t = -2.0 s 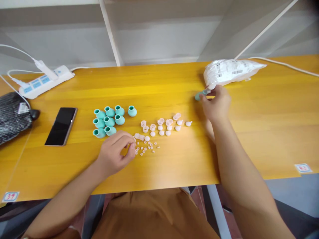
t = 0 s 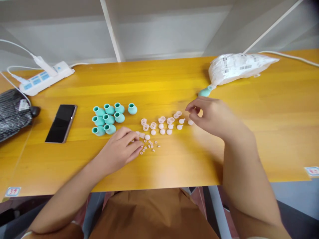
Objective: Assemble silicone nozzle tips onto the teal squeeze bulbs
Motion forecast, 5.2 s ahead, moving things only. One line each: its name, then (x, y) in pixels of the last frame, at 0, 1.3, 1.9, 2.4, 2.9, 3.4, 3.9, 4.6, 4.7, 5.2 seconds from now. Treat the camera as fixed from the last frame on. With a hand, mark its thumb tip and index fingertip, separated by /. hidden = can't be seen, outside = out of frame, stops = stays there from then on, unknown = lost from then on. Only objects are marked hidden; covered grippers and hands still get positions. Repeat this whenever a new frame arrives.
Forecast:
white silicone nozzle tip: hidden (153, 147) (143, 143) (143, 143) (144, 148) (144, 153) (145, 159) (144, 165) (144, 166) (144, 169)
left hand: (140, 146)/(141, 147) (142, 150)/(144, 151) (139, 145)/(140, 144) (140, 146)/(141, 144) (144, 152)/(140, 149) (144, 156)/(140, 154) (146, 162)/(140, 162) (125, 133)/(129, 131) (131, 136)/(133, 133) (136, 141)/(134, 136)
right hand: (190, 112)/(186, 114) (158, 146)/(157, 146) (147, 142)/(149, 142) (147, 142)/(148, 143) (146, 144)/(148, 144) (147, 150)/(148, 150) (146, 155)/(147, 156) (149, 172)/(148, 179) (148, 173)/(150, 179) (152, 153)/(147, 155)

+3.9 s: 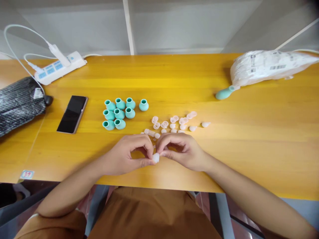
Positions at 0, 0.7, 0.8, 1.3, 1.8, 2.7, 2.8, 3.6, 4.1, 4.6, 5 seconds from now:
white silicone nozzle tip: (156, 158) (154, 163) (154, 164) (153, 168) stops
clear plastic connector tube: hidden (142, 136) (142, 136) (142, 136) (145, 136) (147, 136) (148, 138) (155, 143) (155, 144) (158, 147) (157, 150)
left hand: (158, 162)/(151, 161) (137, 129)/(141, 127) (142, 133)/(144, 130) (145, 138)/(143, 133) (147, 137)/(149, 135) (147, 139)/(150, 134) (148, 141)/(152, 136) (154, 146)/(158, 141) (156, 147)/(161, 144) (156, 150)/(158, 144) (158, 155)/(159, 151)
right hand: (159, 154)/(158, 155) (157, 171)/(157, 179) (156, 171)/(158, 178) (163, 153)/(158, 154) (171, 141)/(164, 142) (168, 140)/(164, 142) (164, 141)/(161, 142) (161, 141)/(158, 143) (159, 143)/(162, 145) (163, 143)/(162, 144) (159, 152)/(157, 152)

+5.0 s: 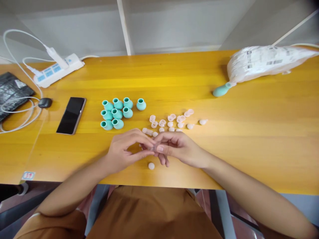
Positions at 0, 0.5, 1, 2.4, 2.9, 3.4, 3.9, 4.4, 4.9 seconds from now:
white silicone nozzle tip: (151, 166) (151, 166) (151, 166) (158, 144) (156, 142) (157, 145) (155, 146) (154, 144) (173, 125)
clear plastic connector tube: (154, 149) (153, 150) (145, 142) (145, 142) (146, 144) (146, 146) (146, 148) (144, 146) (161, 126)
left hand: (155, 153)/(155, 149) (154, 154)/(157, 149) (147, 146)/(147, 139) (153, 149)/(150, 141) (153, 148)/(150, 144) (154, 152)/(150, 145) (154, 152)/(152, 148) (154, 151)/(150, 145) (121, 123)/(126, 117)
right hand: (155, 150)/(154, 150) (156, 150)/(156, 151) (151, 178)/(153, 167) (159, 150)/(158, 145) (158, 146)/(162, 146) (159, 150)/(164, 151) (158, 149)/(161, 152) (157, 149)/(156, 147) (170, 129)/(169, 123)

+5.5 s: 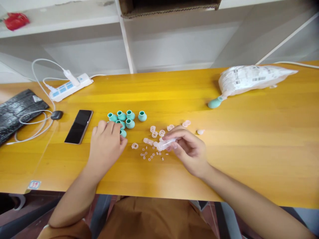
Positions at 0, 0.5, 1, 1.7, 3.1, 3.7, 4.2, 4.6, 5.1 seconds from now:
teal squeeze bulb: (122, 133) (124, 132) (134, 141) (136, 143) (145, 146) (145, 147) (146, 149) (148, 155) (144, 145)
white silicone nozzle tip: (170, 141) (170, 140) (165, 138) (163, 142) (167, 143) stops
clear plastic connector tube: (161, 145) (161, 144) (157, 136) (154, 144) (159, 144) (158, 145) (159, 146) (158, 152) (157, 145)
left hand: (120, 135)/(122, 130) (120, 136)/(123, 131) (138, 144)/(133, 135) (138, 147)/(138, 140) (151, 156)/(148, 140) (150, 155)/(149, 143) (150, 155)/(153, 144) (146, 154)/(155, 151) (150, 153)/(149, 140)
right hand: (171, 143)/(166, 140) (170, 142)/(165, 139) (165, 142)/(165, 137) (162, 146)/(161, 141) (163, 147)/(161, 145) (161, 148)/(160, 144) (160, 148)/(159, 145) (159, 150)/(158, 150) (159, 148)/(160, 145)

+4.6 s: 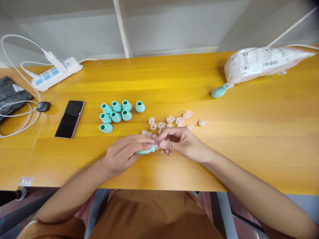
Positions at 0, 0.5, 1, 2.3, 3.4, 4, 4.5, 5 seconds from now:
teal squeeze bulb: (146, 149) (142, 139) (143, 137) (195, 106) (206, 93) stops
white silicone nozzle tip: (166, 138) (166, 138) (168, 134) (234, 91) (221, 80) stops
clear plastic connector tube: (157, 146) (156, 138) (157, 136) (214, 98) (215, 86) stops
left hand: (144, 149)/(154, 146) (148, 147)/(147, 133) (148, 145)/(146, 133) (138, 145)/(153, 136) (146, 151)/(154, 152) (142, 141)/(147, 143) (139, 146)/(143, 143) (144, 144)/(144, 142)
right hand: (158, 144)/(157, 143) (158, 142)/(159, 138) (160, 141)/(161, 133) (206, 102)/(205, 100) (195, 98)/(196, 95) (190, 124)/(195, 128) (192, 125)/(188, 124) (189, 127)/(188, 131)

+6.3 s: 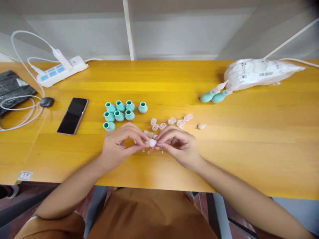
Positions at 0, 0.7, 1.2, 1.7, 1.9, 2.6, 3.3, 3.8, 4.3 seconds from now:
white silicone nozzle tip: (153, 143) (152, 142) (153, 142) (152, 144) (153, 147) (153, 152) (159, 155) (155, 160) (152, 163)
left hand: (149, 146)/(144, 146) (150, 147)/(149, 147) (151, 147)/(152, 146) (153, 149)/(152, 138) (154, 154)/(156, 142) (154, 154)/(155, 150) (129, 130)/(133, 134) (137, 146)/(146, 137) (140, 137)/(142, 137)
right hand: (157, 145)/(159, 145) (158, 145)/(158, 145) (155, 148)/(159, 146) (158, 146)/(161, 150) (159, 146)/(163, 150) (159, 148)/(163, 153) (161, 159)/(163, 153) (152, 168)/(151, 169) (177, 134)/(168, 136)

